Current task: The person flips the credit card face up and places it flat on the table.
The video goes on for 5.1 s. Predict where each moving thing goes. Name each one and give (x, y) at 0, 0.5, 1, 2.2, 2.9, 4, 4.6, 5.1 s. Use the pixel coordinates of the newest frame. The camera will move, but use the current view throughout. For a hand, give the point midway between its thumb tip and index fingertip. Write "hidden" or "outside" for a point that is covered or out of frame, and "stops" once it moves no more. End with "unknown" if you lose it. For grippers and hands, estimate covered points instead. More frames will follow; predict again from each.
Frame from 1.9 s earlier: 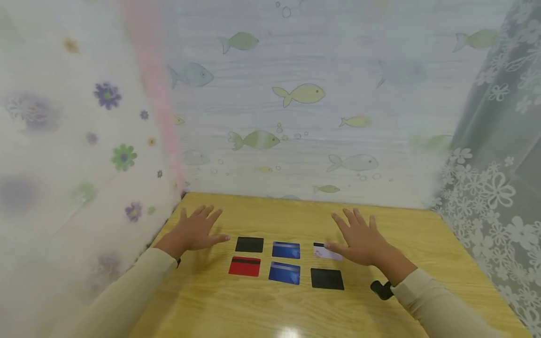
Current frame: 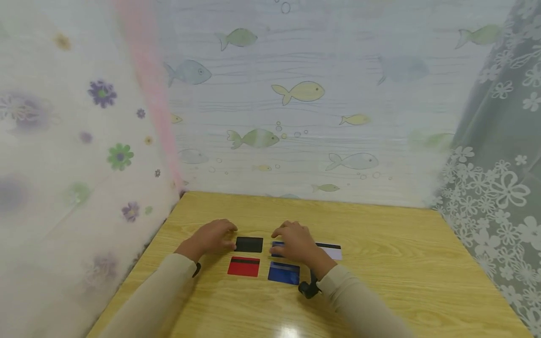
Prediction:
black VIP card: (249, 244) (249, 244) (249, 245) (249, 244) (248, 236) (247, 231) stops
right hand: (267, 244) (260, 247) (256, 249) (256, 247) (244, 239) (242, 234) stops

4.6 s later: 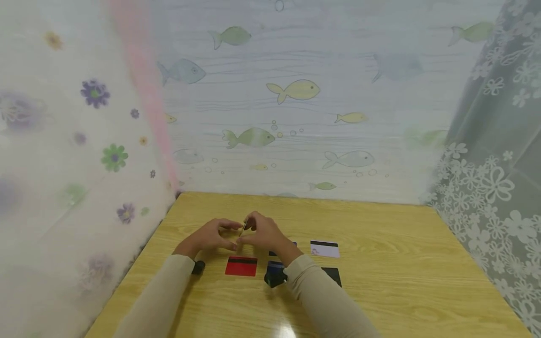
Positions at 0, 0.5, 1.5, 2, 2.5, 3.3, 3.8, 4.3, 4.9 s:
black VIP card: (242, 231) (242, 231) (244, 241) (245, 244) stops
left hand: (238, 236) (237, 238) (235, 243) (235, 244) (234, 246) (234, 247) (234, 246) (237, 241) (259, 236)
right hand: (238, 232) (240, 232) (249, 243) (249, 245) (250, 246) (250, 247) (250, 247) (254, 241) (276, 236)

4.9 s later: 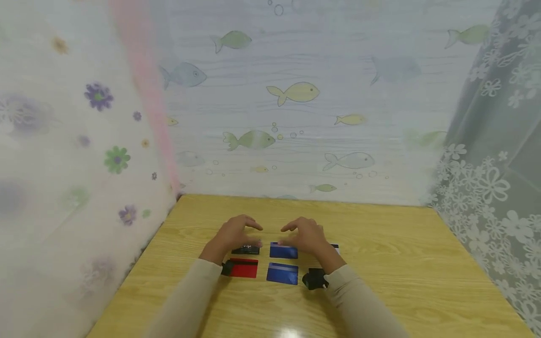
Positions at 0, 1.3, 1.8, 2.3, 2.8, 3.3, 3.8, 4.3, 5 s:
left hand: (260, 237) (271, 244) (272, 249) stops
right hand: (276, 237) (292, 247) stops

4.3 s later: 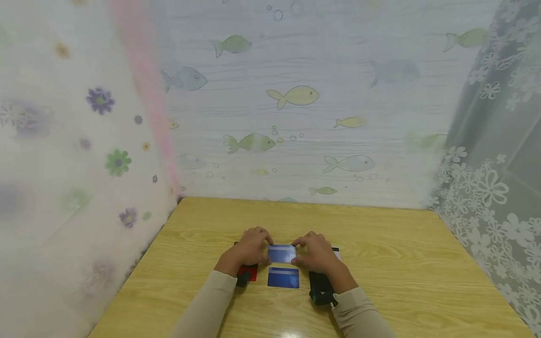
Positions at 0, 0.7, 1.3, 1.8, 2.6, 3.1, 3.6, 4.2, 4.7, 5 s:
blue credit card: (281, 253) (282, 252) (282, 246) (282, 243) (283, 236) (283, 234) (284, 236) (285, 239) (283, 242) (283, 244)
left hand: (270, 254) (271, 252) (272, 244) (275, 240) (276, 242) (277, 247) (275, 246) (273, 242) stops
right hand: (288, 253) (289, 252) (281, 249) (277, 246) (279, 238) (277, 236) (280, 237) (283, 240) (287, 243) (289, 244)

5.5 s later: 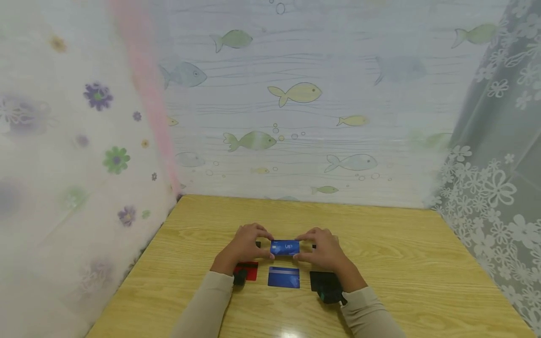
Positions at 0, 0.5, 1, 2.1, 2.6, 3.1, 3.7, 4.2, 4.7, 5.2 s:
blue credit card: (285, 248) (284, 252) (284, 253) (284, 253) (284, 253) (284, 254) (291, 260) stops
left hand: (272, 249) (271, 251) (271, 253) (271, 253) (271, 252) (271, 252) (282, 244) (301, 246) (314, 252) (314, 254)
right hand: (291, 248) (291, 252) (291, 254) (292, 254) (292, 254) (291, 254) (305, 243) (323, 245) (334, 250) (334, 256)

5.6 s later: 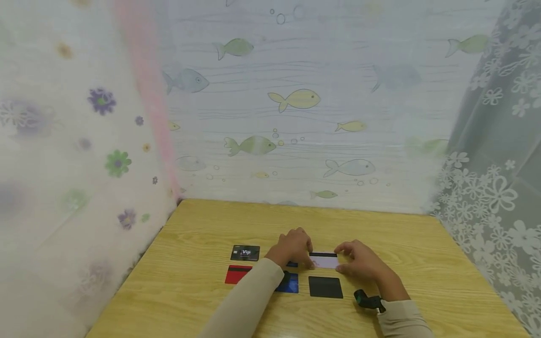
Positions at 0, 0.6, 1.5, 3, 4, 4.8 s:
pale pink credit card: (324, 260) (321, 261) (322, 260) (323, 253) (324, 245) (325, 247)
left hand: (310, 261) (308, 261) (311, 262) (317, 248) (322, 246) (319, 254)
right hand: (332, 261) (331, 262) (331, 262) (324, 258) (321, 245) (325, 244)

